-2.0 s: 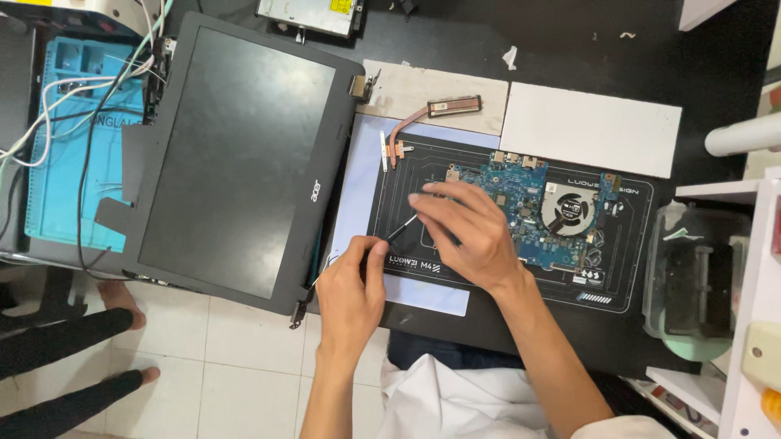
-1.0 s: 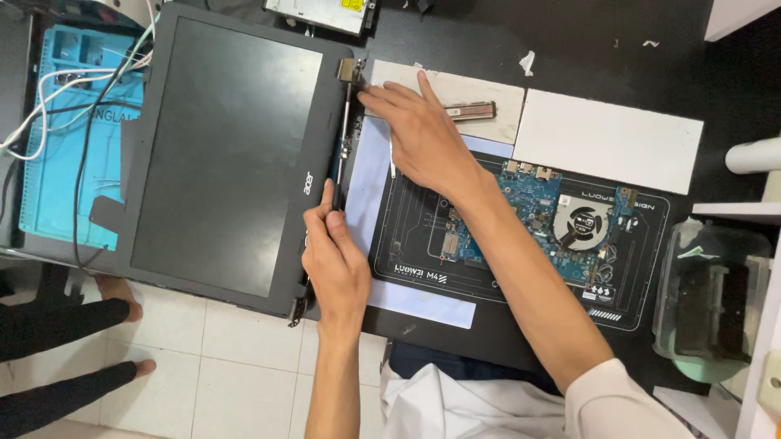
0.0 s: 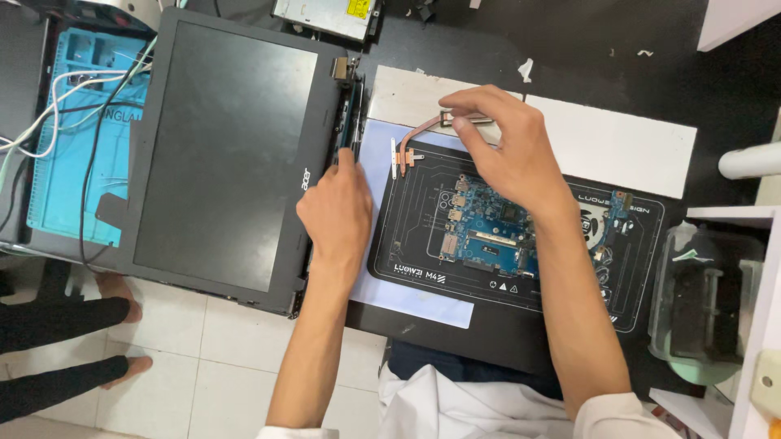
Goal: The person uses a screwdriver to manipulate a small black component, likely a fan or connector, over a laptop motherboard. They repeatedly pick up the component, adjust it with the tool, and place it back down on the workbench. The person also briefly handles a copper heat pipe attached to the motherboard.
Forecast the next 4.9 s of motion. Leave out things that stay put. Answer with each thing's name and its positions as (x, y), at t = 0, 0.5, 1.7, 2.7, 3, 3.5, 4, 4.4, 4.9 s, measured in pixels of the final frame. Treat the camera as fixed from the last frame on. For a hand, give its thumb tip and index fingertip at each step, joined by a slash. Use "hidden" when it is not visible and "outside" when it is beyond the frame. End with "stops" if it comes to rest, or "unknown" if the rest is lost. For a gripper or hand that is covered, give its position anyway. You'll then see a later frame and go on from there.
black screwdriver with screws clustered on its shaft: hidden (350, 130) (378, 124) (574, 128) (613, 108) (636, 107) (647, 112) (649, 112) (652, 116)
left hand: (356, 165)/(348, 172) (347, 172)/(339, 183) (361, 157)/(353, 165) (526, 106)/(510, 121) (568, 105)/(550, 97) (588, 104)/(571, 94) (605, 100)/(579, 104) (613, 100)/(579, 108) (616, 103)/(582, 110)
right hand: (458, 121)/(448, 100) (568, 130)/(559, 116) (566, 147)/(560, 135) (656, 137)/(663, 129) (703, 120)/(726, 103) (688, 133)/(731, 100) (663, 131)/(700, 111) (672, 133)/(694, 122) (671, 132)/(693, 117)

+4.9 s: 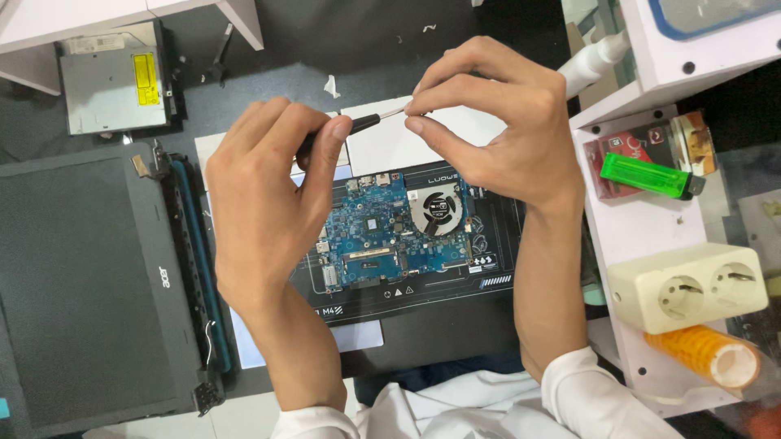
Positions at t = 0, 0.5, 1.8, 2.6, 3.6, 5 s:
black screwdriver with screws clustered on its shaft: (386, 115) (353, 115) (331, 114) (327, 112) (354, 117) (363, 115)
left hand: (347, 118)/(325, 135) (302, 126)/(288, 133) (269, 123)/(255, 133) (276, 127)/(256, 124) (310, 126)/(295, 132) (323, 133)/(301, 124)
right hand: (416, 118)/(413, 104) (451, 83)/(464, 76) (457, 72)/(473, 65) (452, 72)/(468, 65) (383, 134)/(398, 109) (405, 107)/(419, 104)

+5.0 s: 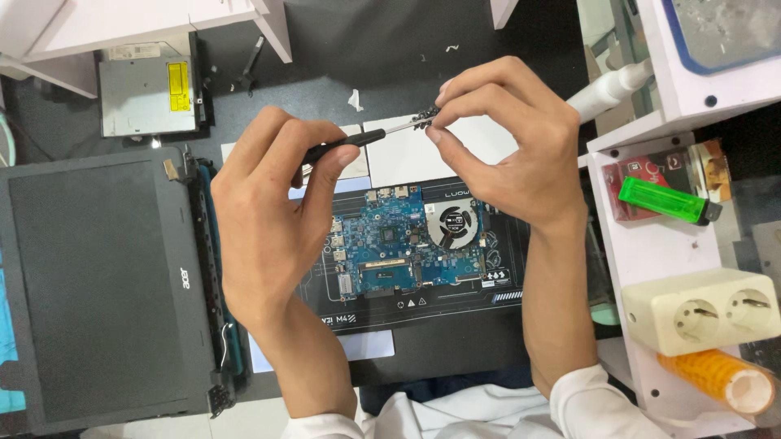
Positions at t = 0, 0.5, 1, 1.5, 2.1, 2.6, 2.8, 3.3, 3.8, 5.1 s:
black screwdriver with screws clustered on its shaft: (394, 129) (393, 129) (397, 131) (395, 135) (394, 133) (398, 136) (399, 138) (398, 133) (337, 139) (351, 142)
left hand: (355, 144)/(337, 135) (350, 144)/(331, 130) (348, 147)/(334, 135) (346, 148)/(332, 132) (343, 147)/(331, 136) (346, 150)/(333, 133) (347, 156)/(336, 137) (348, 150)/(335, 134) (281, 156)/(254, 141) (291, 157)/(273, 150)
right hand: (433, 123)/(448, 122) (427, 129)/(441, 100) (432, 131)/(449, 101) (426, 140)/(453, 101) (423, 138)/(446, 104) (424, 140)/(445, 111) (429, 136)/(440, 115) (427, 130)/(440, 120) (472, 103)/(497, 94) (467, 118)/(484, 109)

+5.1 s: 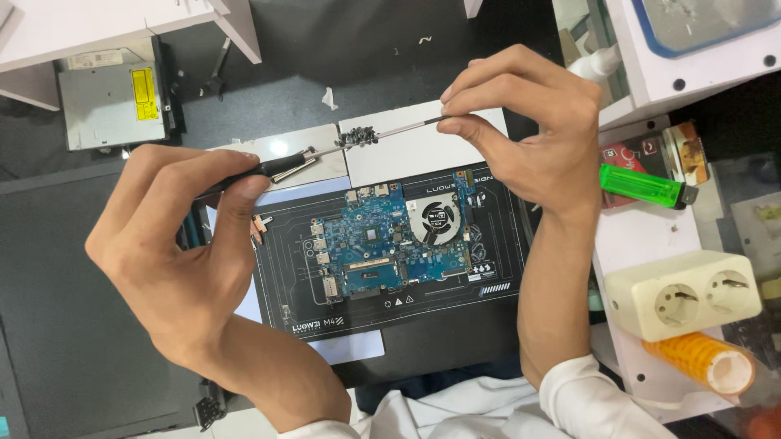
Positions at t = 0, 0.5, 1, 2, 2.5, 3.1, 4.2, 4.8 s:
black screwdriver with screws clustered on its shaft: (320, 152) (321, 155) (304, 162) (424, 189) hidden hidden hidden hidden
left hand: (259, 171)/(238, 166) (260, 178)/(243, 165) (242, 188)/(228, 175) (388, 199)/(400, 186) (442, 194)/(458, 179) (476, 211)/(478, 206) (486, 218)/(487, 222) (482, 211)/(481, 210)
right hand: (440, 120)/(455, 110) (439, 128)/(448, 117) (429, 131)/(436, 127) (462, 191)/(475, 145) (447, 225)/(466, 191) (455, 224)/(479, 182) (464, 222)/(483, 179) (459, 226)/(477, 188)

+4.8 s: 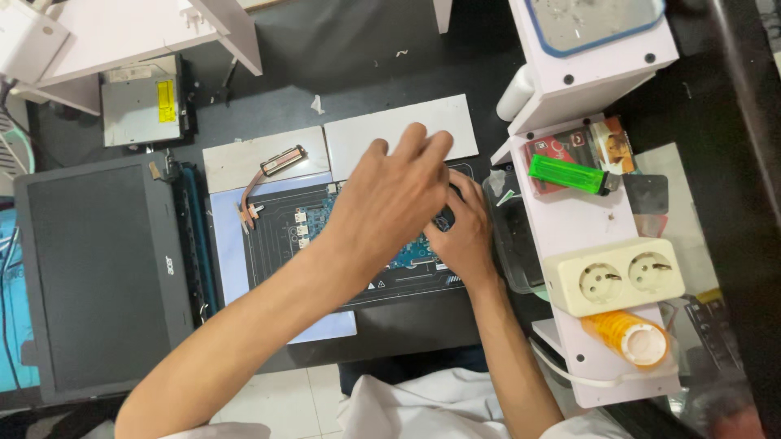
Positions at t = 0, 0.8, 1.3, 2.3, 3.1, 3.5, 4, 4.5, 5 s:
black screwdriver with screws clustered on its shaft: hidden (290, 209) (292, 219) (247, 243) (230, 244) stops
copper heat pipe with heatsink: (259, 176) (259, 176) (259, 176) (259, 176) (259, 176) (261, 180) (301, 166) (340, 180) (357, 181)
blue laptop motherboard with fan: (320, 222) (364, 231) (366, 230) (371, 221) stops
left hand: (414, 189)/(412, 188) (277, 252)/(293, 248) (280, 256)/(300, 251) (256, 260)/(255, 256) (243, 270)/(222, 261) (261, 193)/(251, 185) (286, 173)/(294, 175) (322, 189)/(330, 182) (324, 202)/(327, 190)
right hand: (412, 209)/(424, 174) (422, 210)/(430, 173) (418, 216)/(427, 176) (419, 213)/(418, 187) (360, 181)/(354, 168) (370, 169)/(360, 161) (363, 178)/(368, 130) (379, 174)/(375, 150) (399, 179)/(398, 158)

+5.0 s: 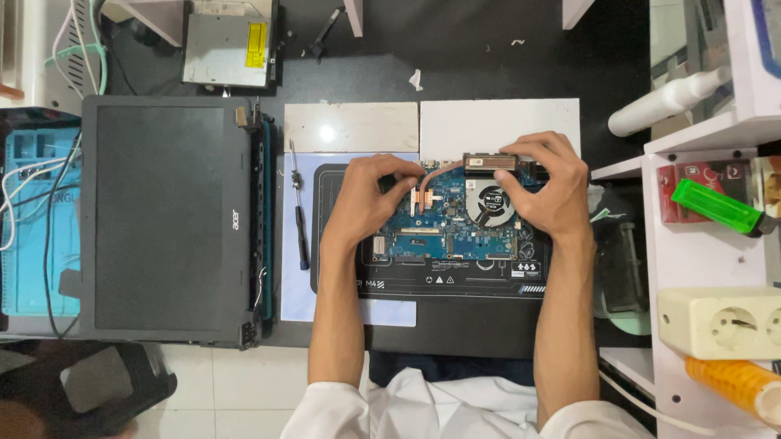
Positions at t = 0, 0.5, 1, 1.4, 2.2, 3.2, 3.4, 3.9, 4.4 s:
black screwdriver with screws clustered on its shaft: (298, 204) (298, 204) (298, 204) (298, 204) (298, 204) (298, 204) (294, 205) (286, 210) (296, 235)
copper heat pipe with heatsink: (454, 166) (461, 171) (462, 170) (461, 169) (463, 171) (435, 188) (432, 196) (434, 192) (454, 176)
left hand: (415, 181)/(421, 169) (426, 190)/(430, 178) (430, 198)/(431, 186) (429, 196)/(430, 184) (436, 201)/(431, 185) (424, 190)/(420, 167) (324, 168)/(319, 161) (288, 226)/(279, 225) (293, 259)/(289, 252)
right hand: (500, 174)/(506, 152) (508, 180)/(512, 154) (510, 182)/(513, 156) (507, 178)/(512, 154) (515, 170)/(514, 158) (442, 207)/(443, 182) (426, 221)/(427, 190) (424, 219)/(428, 187) (455, 180)/(462, 185)

